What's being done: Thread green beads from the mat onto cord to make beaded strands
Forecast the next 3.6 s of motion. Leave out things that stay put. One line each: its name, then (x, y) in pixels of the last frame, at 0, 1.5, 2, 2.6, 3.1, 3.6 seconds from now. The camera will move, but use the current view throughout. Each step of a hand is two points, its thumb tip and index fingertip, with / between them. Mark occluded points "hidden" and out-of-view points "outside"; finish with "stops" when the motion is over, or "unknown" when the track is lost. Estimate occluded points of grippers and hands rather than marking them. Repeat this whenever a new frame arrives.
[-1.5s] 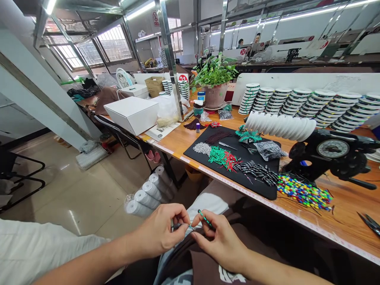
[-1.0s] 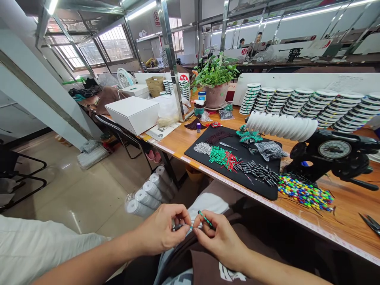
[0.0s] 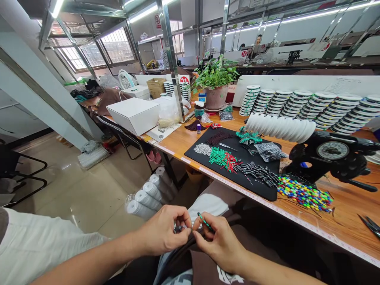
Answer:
green and black beaded strand: (205, 222) (207, 220) (209, 213) (211, 204) (266, 197) (269, 208)
left hand: (186, 233)/(190, 233) (181, 244)/(167, 243) (46, 187)/(57, 188) (204, 216)/(212, 191) (264, 195)/(260, 198) (264, 204)/(262, 206)

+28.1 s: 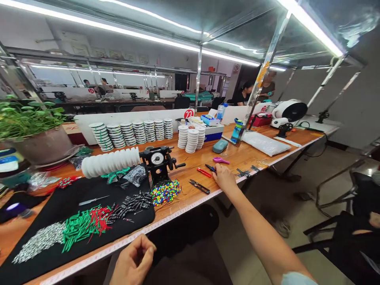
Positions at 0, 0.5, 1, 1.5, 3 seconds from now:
black thread snips: (200, 187) (197, 185) (170, 277) hidden (196, 197)
left hand: (156, 247)/(148, 259) (151, 253)/(149, 263) (147, 255)/(150, 263) (148, 259)/(151, 267) unknown
right hand: (214, 173)/(213, 171) (198, 185)/(197, 190) (163, 266)/outside (172, 242)/(175, 262) (151, 270)/(153, 280)

